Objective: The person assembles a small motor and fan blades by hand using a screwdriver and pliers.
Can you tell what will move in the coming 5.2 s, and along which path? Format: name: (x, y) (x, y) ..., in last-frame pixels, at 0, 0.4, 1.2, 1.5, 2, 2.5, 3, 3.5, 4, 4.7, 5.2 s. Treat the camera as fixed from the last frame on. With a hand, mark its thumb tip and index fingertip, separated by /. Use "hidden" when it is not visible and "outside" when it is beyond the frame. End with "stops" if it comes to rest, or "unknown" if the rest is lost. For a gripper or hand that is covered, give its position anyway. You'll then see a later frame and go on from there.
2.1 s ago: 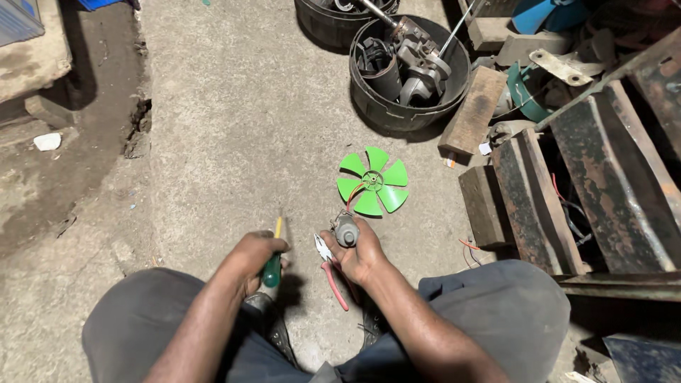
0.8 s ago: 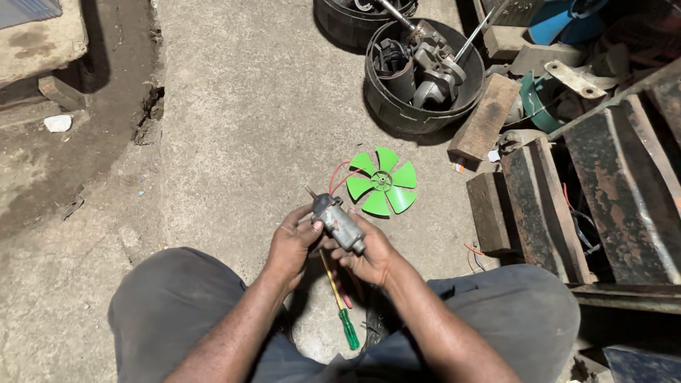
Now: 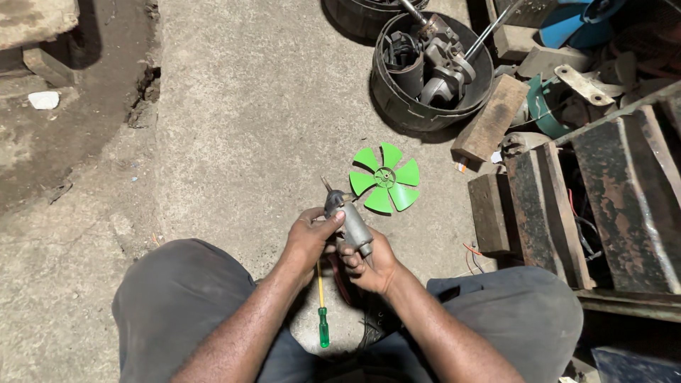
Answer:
small gray motor with red wires: (349, 221) (337, 217) (324, 212) (324, 211) (319, 208) (311, 211) (317, 211) (320, 212) (316, 211) stops
pink-handled pliers: (338, 277) (338, 277) (338, 277) (338, 277) (334, 263) (335, 243) (307, 265) (309, 262) (291, 264) (300, 258) (304, 254)
left hand: (341, 218)/(324, 210) (338, 208)/(317, 197) (321, 196)/(323, 209) (318, 208)/(321, 193) (341, 210)/(322, 191) (283, 176)/(317, 192) (307, 182)/(306, 184) (309, 182)/(309, 186) (310, 179)/(306, 187) (297, 177)/(301, 187) (298, 179)/(298, 186)
right hand: (356, 221)/(339, 233) (350, 225)/(332, 241) (337, 240)/(322, 241) (343, 289)/(359, 270) (347, 285)/(351, 267) (369, 283)/(354, 267) (365, 308)/(350, 269) (367, 308)/(349, 270) (352, 305)/(345, 278) (362, 294)/(357, 274) (366, 290)/(361, 261)

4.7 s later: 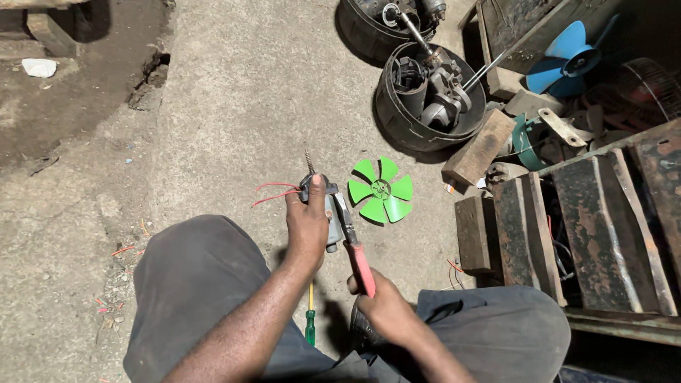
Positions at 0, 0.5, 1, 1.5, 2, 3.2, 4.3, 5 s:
pink-handled pliers: (355, 246) (359, 242) (364, 243) (371, 243) (370, 239) (390, 245) (377, 251) (369, 251)
left hand: (317, 177)/(313, 189) (317, 179)/(310, 187) (318, 181)/(314, 192) (319, 182)/(313, 194) (313, 180)/(308, 194) (320, 184)/(324, 195) (335, 188)/(323, 193) (326, 184)/(318, 193)
right hand: (365, 298)/(359, 278) (369, 294)/(365, 266) (373, 297)/(363, 265) (377, 294)/(370, 263) (375, 292)/(371, 263) (377, 306)/(359, 266) (368, 300)/(362, 261) (368, 306)/(353, 267)

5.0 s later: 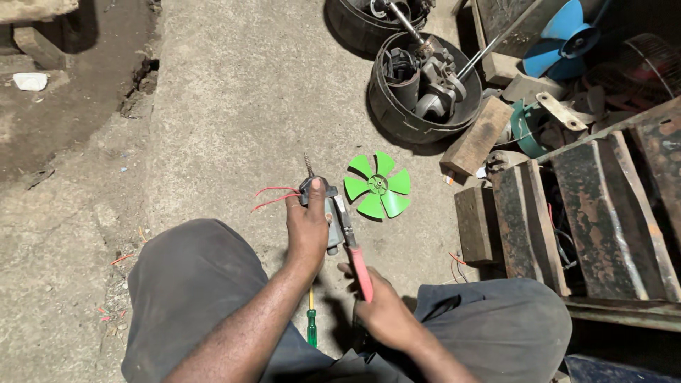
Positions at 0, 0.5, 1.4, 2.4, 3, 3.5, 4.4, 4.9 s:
right hand: (367, 302)/(351, 264) (367, 298)/(352, 258) (367, 297)/(351, 257) (367, 300)/(348, 259) (373, 290)/(356, 246) (372, 292)/(352, 245) (371, 297)/(352, 259) (367, 301)/(348, 257)

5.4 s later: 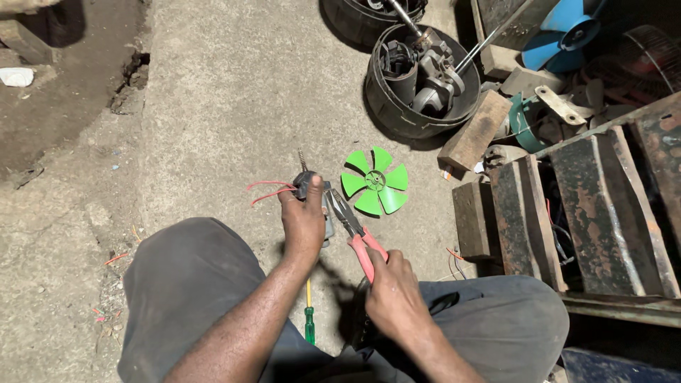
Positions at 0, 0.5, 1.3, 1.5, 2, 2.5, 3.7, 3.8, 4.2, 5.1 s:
right hand: (379, 286)/(368, 250) (377, 287)/(363, 245) (363, 295)/(343, 251) (376, 285)/(362, 242) (372, 286)/(358, 240) (369, 294)/(351, 246) (380, 295)/(362, 250) (383, 292)/(368, 248) (378, 297)/(363, 253) (370, 301)/(350, 254)

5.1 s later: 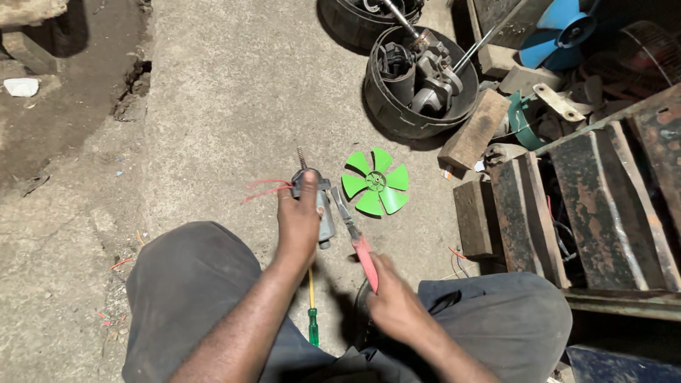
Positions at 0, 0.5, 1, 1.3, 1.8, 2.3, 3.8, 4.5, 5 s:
small gray motor with red wires: (319, 207) (315, 208) (337, 211) (339, 211) (338, 211) (338, 213) (329, 207) (302, 200) (305, 199)
pink-handled pliers: (359, 240) (357, 238) (363, 251) (363, 251) (363, 251) (363, 251) (363, 251) (360, 262) (357, 239)
left hand: (307, 175)/(309, 183) (295, 172)/(313, 189) (352, 196)/(325, 195) (356, 199)/(325, 196) (352, 196)/(327, 201) (354, 201)/(328, 202) (340, 207)/(314, 184) (278, 173)/(301, 175) (292, 167)/(300, 175)
right hand: (373, 300)/(352, 253) (370, 256)/(367, 238) (359, 210)/(351, 211) (357, 215)/(355, 218) (356, 214)/(350, 214) (357, 211)/(355, 217) (354, 177)/(345, 181) (375, 264)/(374, 247) (373, 262)/(370, 257)

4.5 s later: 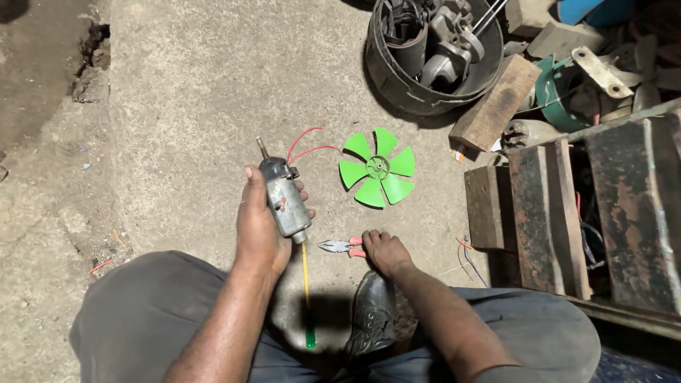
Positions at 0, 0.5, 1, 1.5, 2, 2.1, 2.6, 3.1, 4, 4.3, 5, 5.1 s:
small gray motor with red wires: (285, 199) (289, 197) (303, 199) (307, 201) (307, 198) (308, 199) (310, 198) (319, 201) (312, 202) (318, 201) (330, 227) (332, 228)
pink-handled pliers: (356, 247) (352, 228) (345, 222) (349, 226) (350, 222) (347, 223) (354, 225) (359, 228) (357, 223) (361, 230) (406, 251) (404, 254)
left hand: (255, 170)/(284, 168) (271, 161)/(283, 168) (285, 164)/(292, 171) (291, 165)/(298, 173) (295, 163)/(298, 171) (295, 161)/(296, 168) (294, 161)/(297, 170) (307, 163)/(310, 170) (296, 165)/(299, 173) (308, 165)/(310, 174) (356, 189)/(353, 195) (361, 194)/(354, 197)
right hand: (372, 251)/(371, 232) (369, 256)/(365, 250) (364, 280)/(355, 246) (367, 288)/(349, 244) (362, 282)/(351, 262) (356, 277)/(348, 256) (367, 284)/(353, 241) (367, 289)/(354, 245) (370, 280)/(359, 241) (371, 291)/(358, 243) (443, 313)/(409, 262) (442, 316)/(407, 262)

